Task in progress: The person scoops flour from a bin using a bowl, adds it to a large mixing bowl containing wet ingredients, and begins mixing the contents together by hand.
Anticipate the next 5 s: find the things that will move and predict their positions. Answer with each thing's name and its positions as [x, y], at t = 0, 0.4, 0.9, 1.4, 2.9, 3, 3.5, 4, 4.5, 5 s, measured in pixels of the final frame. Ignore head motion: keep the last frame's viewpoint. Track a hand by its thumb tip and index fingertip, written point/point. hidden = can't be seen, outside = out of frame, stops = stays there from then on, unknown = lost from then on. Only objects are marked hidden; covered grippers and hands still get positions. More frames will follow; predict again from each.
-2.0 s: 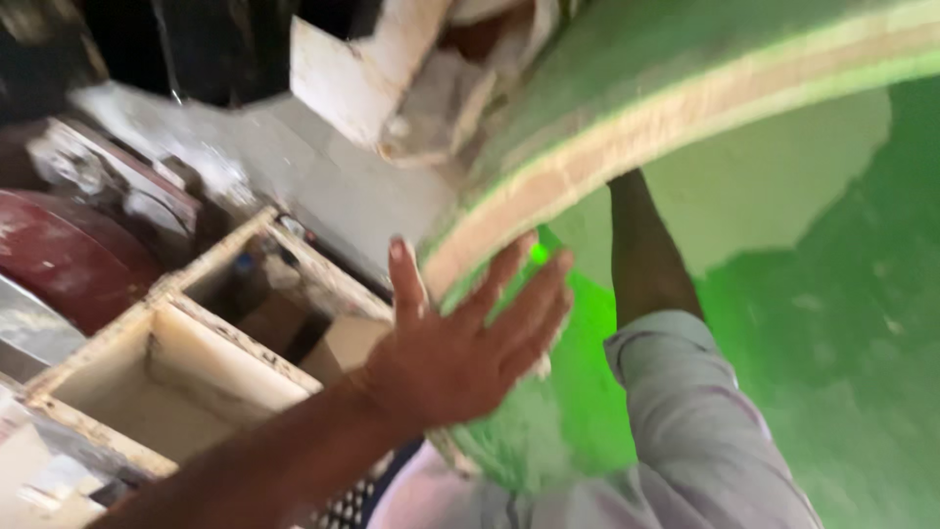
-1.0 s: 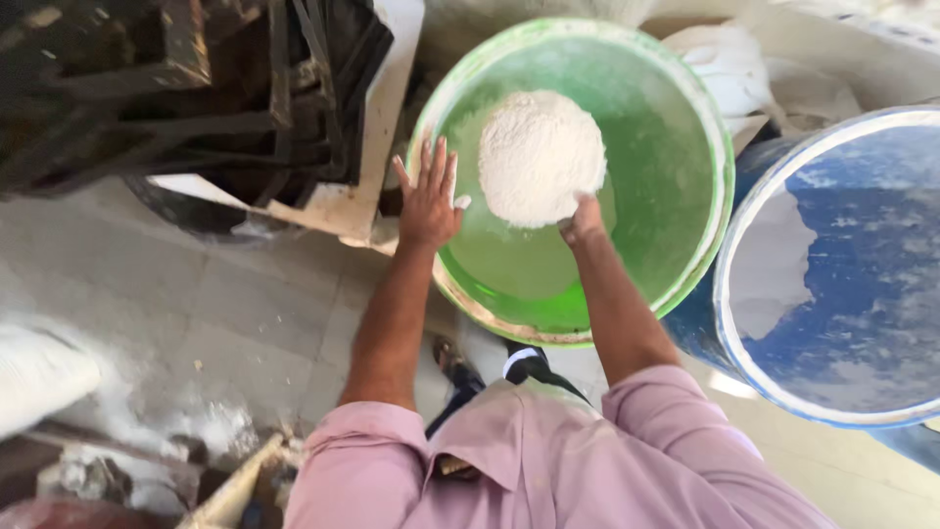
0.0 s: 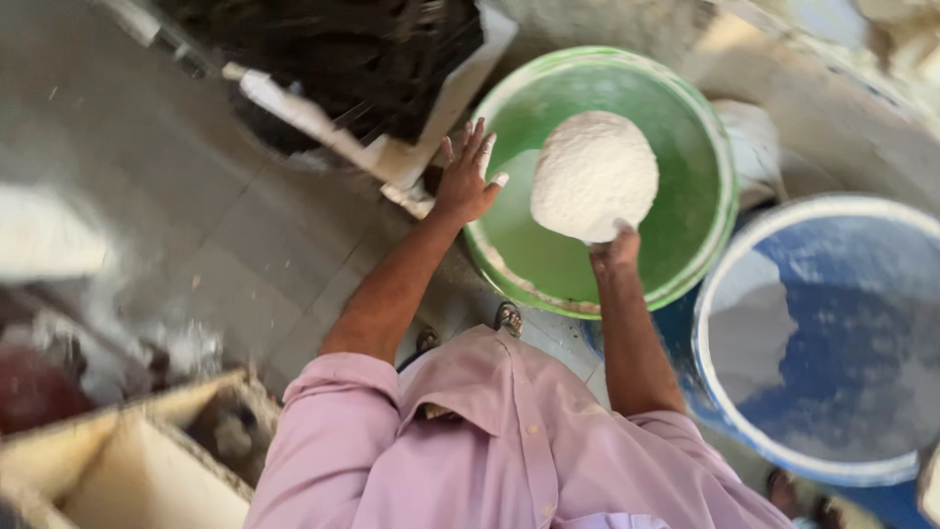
flour-coated steel scoop bowl: [593, 176] [518, 161] [170, 243] outside outside outside outside [49, 259] [432, 206] [568, 217]
left hand: [504, 179]/[491, 133] [376, 210]/[358, 195] [119, 280]/[149, 253] outside outside outside outside outside/[21, 256] [380, 186]/[400, 175] [531, 167]/[530, 180]
right hand: [617, 218]/[610, 204] [550, 191]/[533, 170] [217, 251]/[199, 247] outside outside outside outside [138, 310]/[101, 287] [444, 276]/[466, 228] [627, 227]/[609, 213]

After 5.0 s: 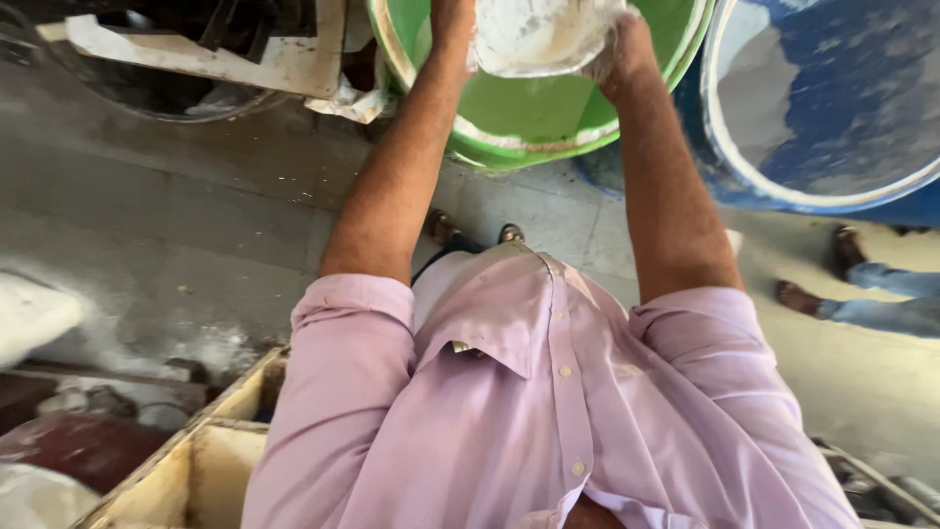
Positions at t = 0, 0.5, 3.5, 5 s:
flour-coated steel scoop bowl: [540, 32] [554, 8] [487, 142] outside
left hand: outside/[481, 2] outside outside [428, 39]/outside
right hand: [614, 15]/[586, 8] [585, 22]/[586, 20] [503, 111]/[496, 113] [602, 2]/outside

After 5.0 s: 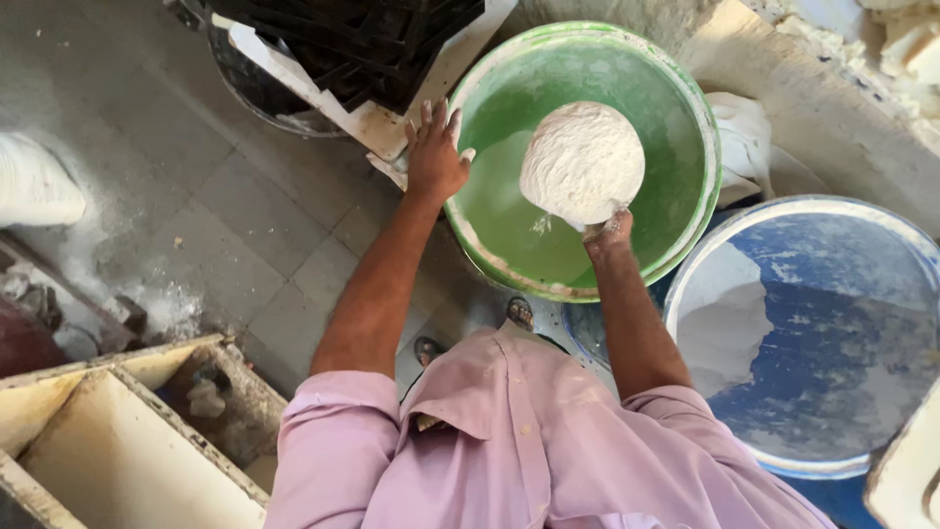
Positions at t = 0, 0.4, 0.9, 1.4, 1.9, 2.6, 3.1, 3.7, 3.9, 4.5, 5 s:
flour-coated steel scoop bowl: [583, 163] [584, 168] [434, 122] [171, 194] outside outside outside outside outside [57, 195] [345, 205]
left hand: [468, 161]/[455, 114] [395, 197]/[375, 156] [315, 174]/[305, 164] [120, 237]/[139, 206] outside outside outside outside outside outside/[38, 182] [291, 190]/[324, 185]
right hand: [614, 199]/[603, 182] [613, 202]/[605, 176] [477, 142]/[448, 121] [220, 171]/[199, 171] outside outside outside outside outside [97, 245]/[76, 230] [367, 276]/[366, 242]

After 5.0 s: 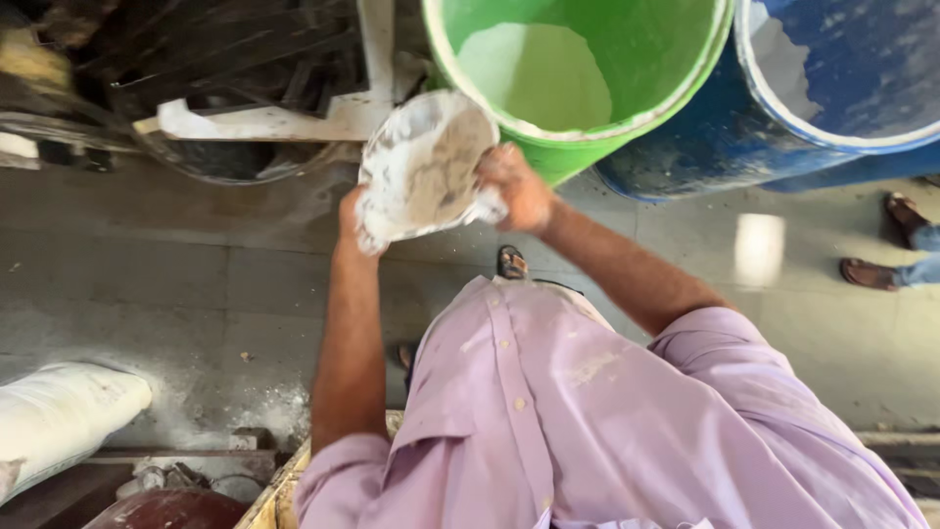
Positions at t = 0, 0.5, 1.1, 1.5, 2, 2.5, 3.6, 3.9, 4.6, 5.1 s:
flour-coated steel scoop bowl: [427, 165] [561, 21] [569, 50] [565, 73] hidden hidden [503, 129] [511, 106] [566, 24] outside
left hand: [371, 185]/[392, 164] [502, 20]/[515, 4] [491, 50]/[482, 17] [484, 57]/[481, 27] [481, 27]/[478, 24] [478, 28]/[476, 27] [477, 40]/[477, 17] [483, 38]/outside [515, 11]/outside [459, 62]/[416, 29]
right hand: [488, 215]/[474, 180] [666, 3]/[667, 10] [595, 59]/[590, 60] [580, 71]/[586, 70] [515, 89]/[513, 83] [524, 111]/[522, 104] [520, 117]/[507, 117] [545, 88]/[527, 94] [608, 57]/[587, 40] [603, 7]/outside

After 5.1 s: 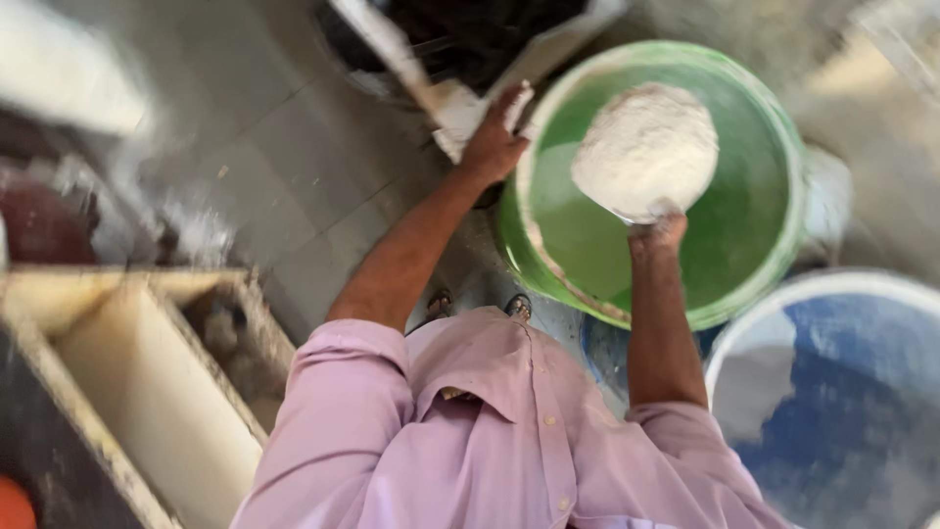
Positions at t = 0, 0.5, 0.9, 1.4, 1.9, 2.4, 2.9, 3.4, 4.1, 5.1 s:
flour-coated steel scoop bowl: [646, 153] [458, 109] [186, 143] outside outside outside outside outside [373, 182] [600, 179]
left hand: [531, 134]/[524, 87] [375, 138]/[382, 125] [138, 179]/[164, 152] outside outside outside outside outside [343, 125]/[385, 144] [562, 157]/[590, 166]
right hand: [661, 198]/[658, 175] [490, 153]/[477, 121] [231, 157]/[214, 138] outside outside outside outside [38, 149]/[27, 142] [363, 251]/[374, 235] unknown

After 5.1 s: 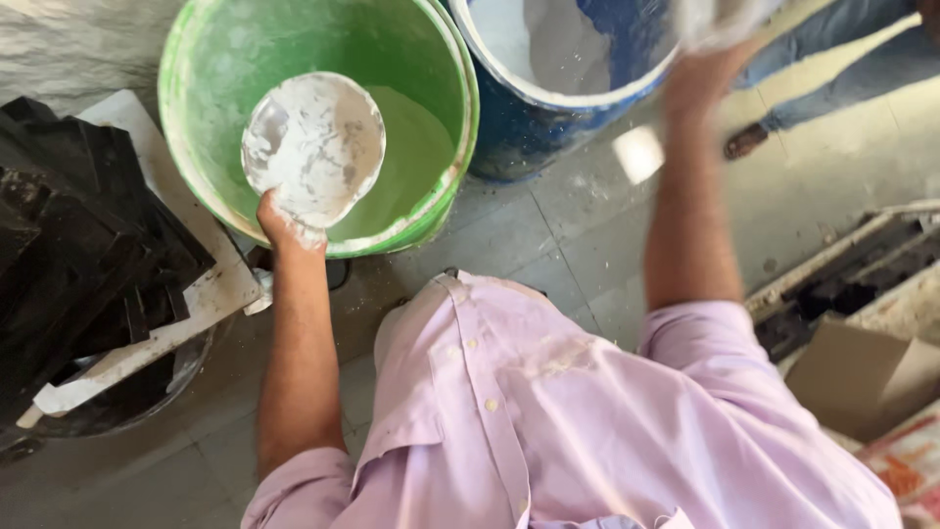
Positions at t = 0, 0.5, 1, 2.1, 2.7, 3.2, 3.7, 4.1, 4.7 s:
flour-coated steel scoop bowl: [313, 147] [330, 139] [355, 128] [371, 123] hidden hidden hidden [370, 229] [329, 143]
left hand: [281, 184]/[297, 154] [283, 161]/[300, 136] [297, 146]/[305, 123] [242, 211]/[190, 173] [234, 226]/[191, 186] [218, 211]/[182, 194] [247, 218]/[190, 183] [262, 212]/[204, 189] [270, 202]/[211, 209]

